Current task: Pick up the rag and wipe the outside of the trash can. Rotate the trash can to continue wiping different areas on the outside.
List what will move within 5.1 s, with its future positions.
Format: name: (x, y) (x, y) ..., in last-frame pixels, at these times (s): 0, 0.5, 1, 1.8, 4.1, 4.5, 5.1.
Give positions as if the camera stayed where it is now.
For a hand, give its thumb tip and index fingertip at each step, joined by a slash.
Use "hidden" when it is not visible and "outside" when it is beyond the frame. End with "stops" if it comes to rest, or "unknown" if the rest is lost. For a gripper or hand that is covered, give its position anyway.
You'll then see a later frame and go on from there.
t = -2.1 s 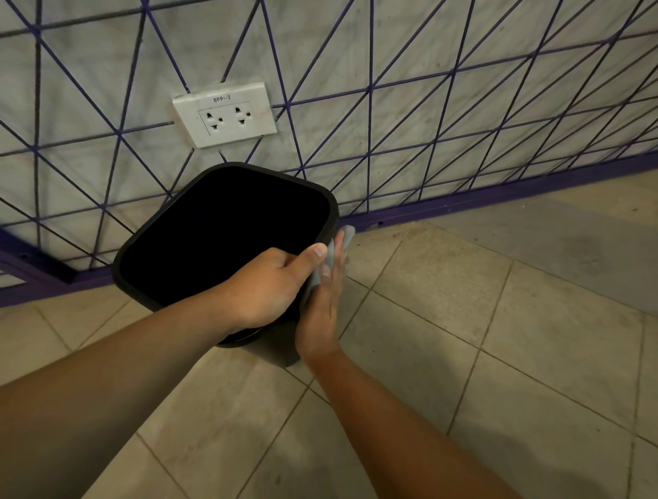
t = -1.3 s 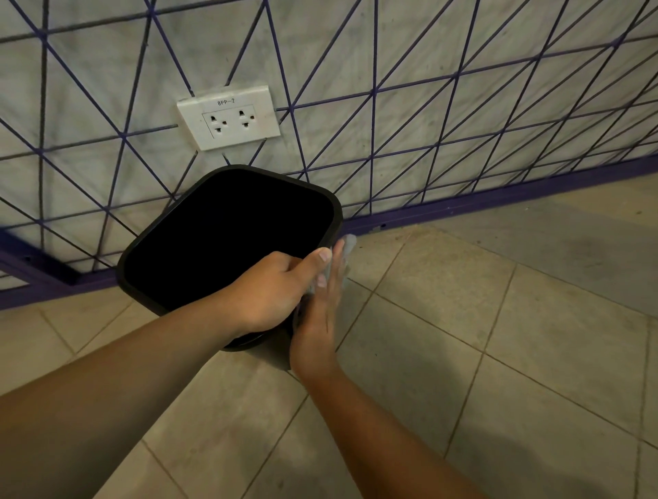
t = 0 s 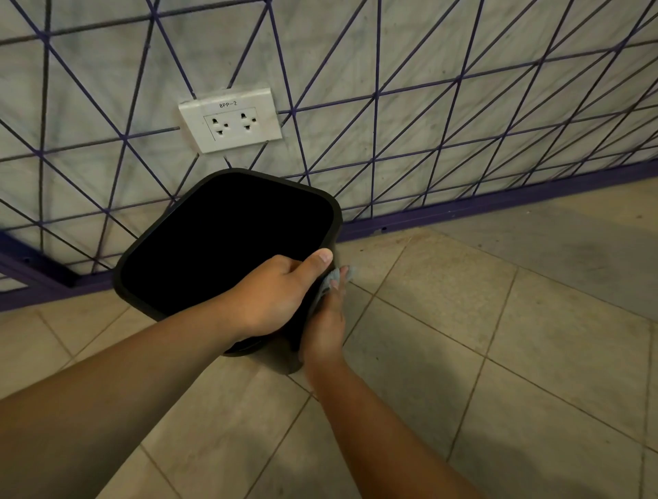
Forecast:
black trash can: (236, 258) (239, 258) (239, 258) (238, 259) (252, 283) (271, 306) (273, 289)
gray rag: (332, 280) (329, 277) (337, 264) (340, 258) (355, 380) (392, 356) (341, 389)
left hand: (326, 249)/(339, 276) (333, 255)/(347, 279) (333, 252)/(350, 266) (333, 250)/(350, 265) (328, 283)/(326, 278) (261, 376)/(293, 353) (348, 312)/(300, 344)
right hand: (326, 274)/(345, 254) (326, 279)/(342, 252) (327, 265)/(345, 240) (334, 257)/(347, 239) (366, 358)/(352, 365) (412, 338)/(400, 340) (358, 352)/(333, 372)

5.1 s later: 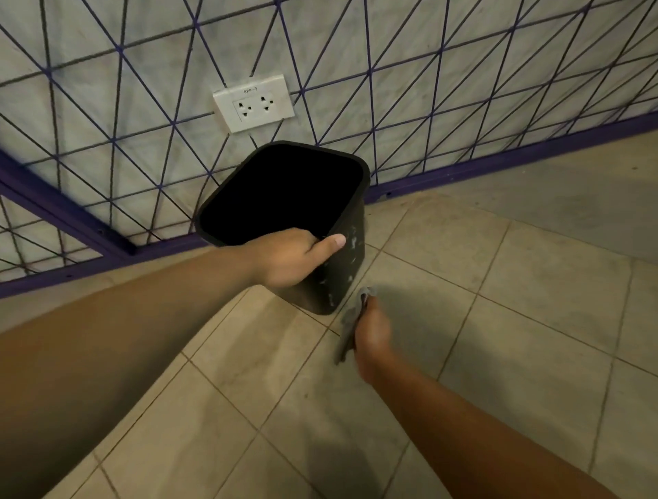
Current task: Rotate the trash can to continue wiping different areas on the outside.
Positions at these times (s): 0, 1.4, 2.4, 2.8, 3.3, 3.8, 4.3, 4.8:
black trash can: (293, 224) (279, 222) stops
gray rag: (353, 320) (307, 299) (311, 297) (313, 296) (315, 292) (322, 301) (311, 292) (325, 302)
left hand: (348, 235)/(315, 271) (350, 229)/(325, 256) (351, 226)/(323, 256) (350, 226)/(323, 253) stops
right hand: (364, 287)/(346, 310) (342, 268)/(338, 270) (352, 249)/(342, 263) (349, 250)/(331, 263) (348, 257)/(332, 266) (346, 270)/(327, 281) (344, 259)/(337, 270) (349, 269)/(333, 282)

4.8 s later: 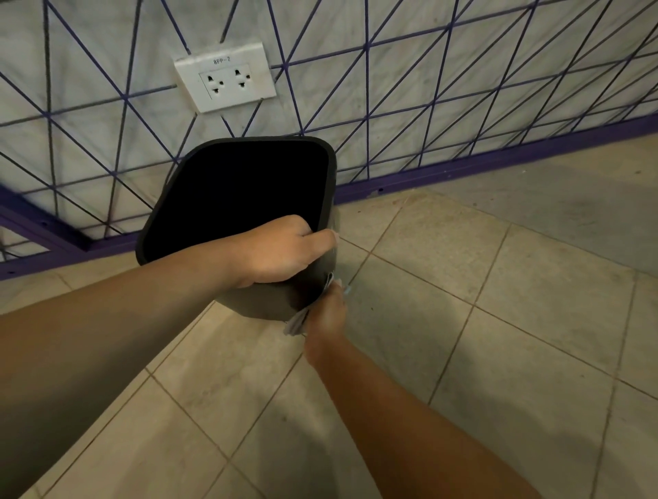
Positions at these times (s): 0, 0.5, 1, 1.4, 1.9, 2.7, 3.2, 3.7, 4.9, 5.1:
gray rag: (307, 311) (310, 282) (315, 272) (309, 272) (313, 270) (316, 267) (318, 273) (305, 279) (308, 276) (305, 274)
left hand: (340, 231)/(307, 261) (341, 219)/(308, 263) (341, 215)/(308, 261) (339, 212)/(308, 260) stops
right hand: (335, 275)/(317, 288) (320, 263)/(333, 233) (323, 248)/(334, 221) (315, 265)/(329, 227) (317, 257)/(330, 226) (320, 256)/(335, 229) (320, 267)/(334, 236) (311, 271)/(327, 234) stops

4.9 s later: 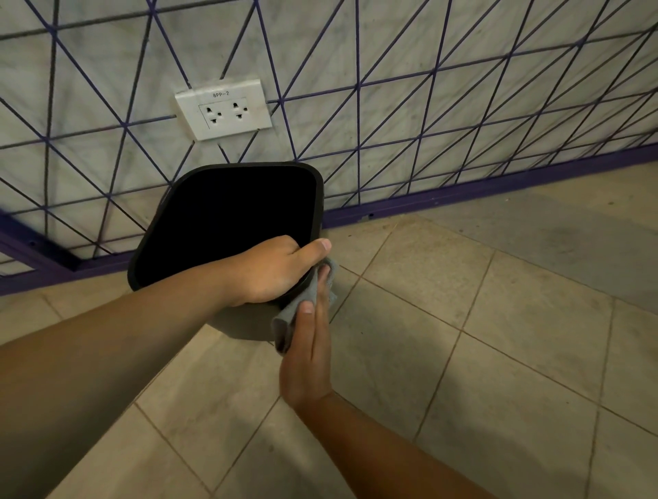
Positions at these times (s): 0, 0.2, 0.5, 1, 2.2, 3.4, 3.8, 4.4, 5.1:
black trash can: (237, 246) (237, 245) (240, 248) (229, 265) (226, 243) stops
gray rag: (299, 302) (296, 301) (329, 326) (345, 347) (293, 319) (296, 317) (286, 324) (282, 328) (306, 298)
left hand: (332, 236)/(303, 282) (331, 237)/(301, 281) (334, 235)/(293, 286) (280, 302)/(284, 291) (308, 241)/(305, 267) (308, 238)/(298, 272) (307, 239)/(294, 264) (307, 239)/(298, 265) (310, 235)/(299, 266)
right hand: (299, 292)/(318, 259) (297, 297)/(317, 257) (331, 324)/(343, 294) (350, 337)/(361, 312) (301, 309)/(310, 295) (305, 300)/(311, 289) (294, 305)/(306, 291) (284, 305)/(302, 296) (306, 282)/(311, 282)

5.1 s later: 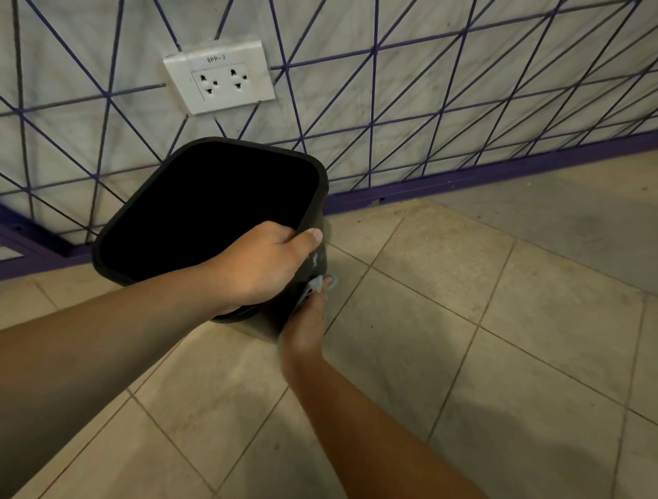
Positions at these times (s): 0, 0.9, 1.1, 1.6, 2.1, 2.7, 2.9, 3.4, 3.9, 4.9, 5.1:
black trash can: (221, 233) (224, 232) (223, 232) (224, 232) (224, 231) (224, 232) (235, 238) (277, 242) (276, 231) (269, 229) (268, 228)
gray rag: (313, 290) (314, 288) (304, 299) (303, 300) (309, 293) (309, 299) (320, 320) (349, 323) (363, 253) (363, 248) (366, 244)
left hand: (320, 224)/(306, 257) (324, 226)/(310, 260) (331, 225)/(311, 261) (321, 226)/(308, 260) (322, 225)/(308, 260) (333, 224)/(307, 263) (337, 233)/(309, 277) (364, 243)/(363, 247) (361, 242)/(378, 263) (360, 228)/(374, 263) (359, 225)/(375, 258)
right hand: (314, 275)/(317, 272) (313, 275)/(319, 262) (312, 279)/(319, 268) (305, 275)/(313, 268) (318, 269)/(310, 274) (319, 280)/(308, 278) (334, 303)/(315, 295) (373, 300)/(347, 297) (380, 236)/(380, 237) (355, 248)/(376, 226) (361, 245)/(379, 228)

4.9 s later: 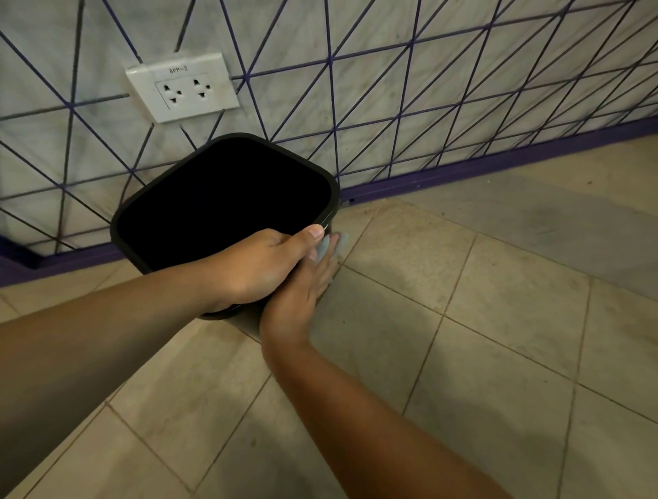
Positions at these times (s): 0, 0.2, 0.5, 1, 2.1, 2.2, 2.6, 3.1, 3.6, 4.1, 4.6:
gray rag: (327, 246) (330, 242) (329, 245) (314, 269) (317, 254) (316, 262) (323, 249) (316, 250) (325, 245) (325, 253) (329, 244)
right hand: (318, 245)/(339, 225) (325, 243)/(343, 227) (323, 247)/(340, 231) (319, 257)/(339, 243) (308, 255)/(328, 229) (315, 257)/(337, 235) (326, 241)/(342, 232) (310, 247)/(335, 221) (314, 249)/(336, 229) (324, 245)/(337, 235) (323, 242)/(338, 230)

